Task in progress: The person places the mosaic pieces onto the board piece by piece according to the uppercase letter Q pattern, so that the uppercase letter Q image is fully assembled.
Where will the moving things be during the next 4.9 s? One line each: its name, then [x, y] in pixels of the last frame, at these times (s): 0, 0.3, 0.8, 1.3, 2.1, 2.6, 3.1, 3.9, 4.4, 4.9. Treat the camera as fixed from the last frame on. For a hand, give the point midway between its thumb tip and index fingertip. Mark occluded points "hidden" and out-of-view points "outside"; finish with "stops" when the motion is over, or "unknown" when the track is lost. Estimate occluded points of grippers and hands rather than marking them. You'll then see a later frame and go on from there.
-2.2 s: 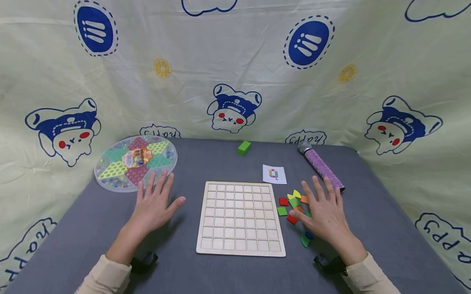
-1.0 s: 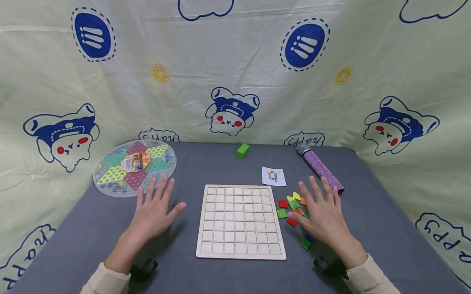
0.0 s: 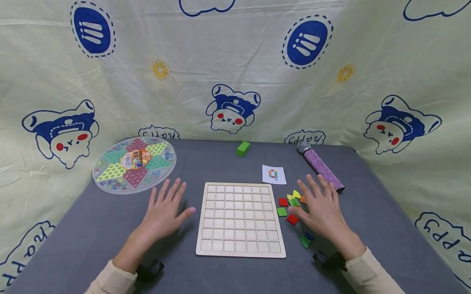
yellow quarter-circle mosaic piece: [290, 197] [290, 197] [290, 197] [290, 197] [290, 197] [288, 196] [287, 196] [287, 197] [287, 196] [277, 192]
right hand: [301, 194] [303, 192] [305, 190] [305, 190] [300, 191] [295, 192] [295, 195] [296, 196] [296, 195] [287, 192]

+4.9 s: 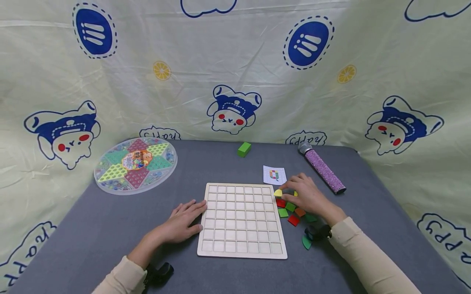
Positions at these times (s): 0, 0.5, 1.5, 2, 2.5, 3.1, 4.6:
yellow quarter-circle mosaic piece: [278, 193] [256, 194] [231, 196] stops
right hand: [288, 193] [266, 193] [243, 195] [242, 197] [242, 197] [249, 193] [286, 200]

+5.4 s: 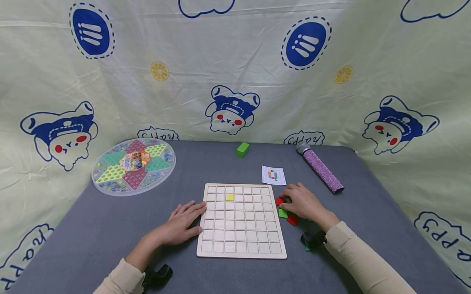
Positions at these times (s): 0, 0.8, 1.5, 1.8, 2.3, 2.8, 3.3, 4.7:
red square mosaic piece: [280, 202] [277, 199] [258, 195] [248, 195] [239, 196] stops
right hand: [287, 201] [285, 199] [265, 196] [256, 196] [248, 197] [247, 197] [247, 198] [299, 191]

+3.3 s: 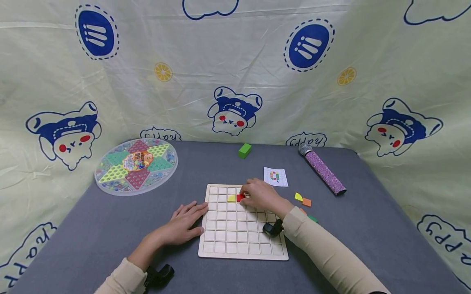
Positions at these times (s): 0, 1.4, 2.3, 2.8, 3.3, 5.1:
yellow quarter-circle mosaic piece: [298, 197] hidden [298, 196] [297, 196] [294, 196] [249, 197]
right hand: [249, 199] [301, 193] [304, 196] [304, 196] [300, 195] [255, 198]

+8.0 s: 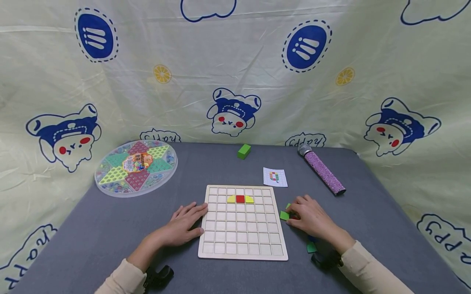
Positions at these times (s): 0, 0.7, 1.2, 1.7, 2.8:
light green square mosaic piece: [284, 216] [284, 214] [272, 208] [254, 204] [250, 207]
right hand: [293, 216] [294, 214] [282, 207] [265, 204] [260, 207]

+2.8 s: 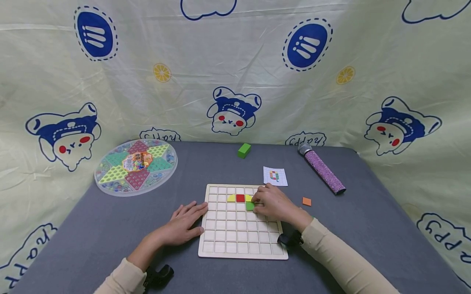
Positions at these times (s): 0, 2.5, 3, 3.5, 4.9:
light green square mosaic piece: hidden [291, 207] [291, 206] [289, 204] [257, 212]
right hand: [260, 206] [301, 207] [301, 207] [300, 204] [268, 212]

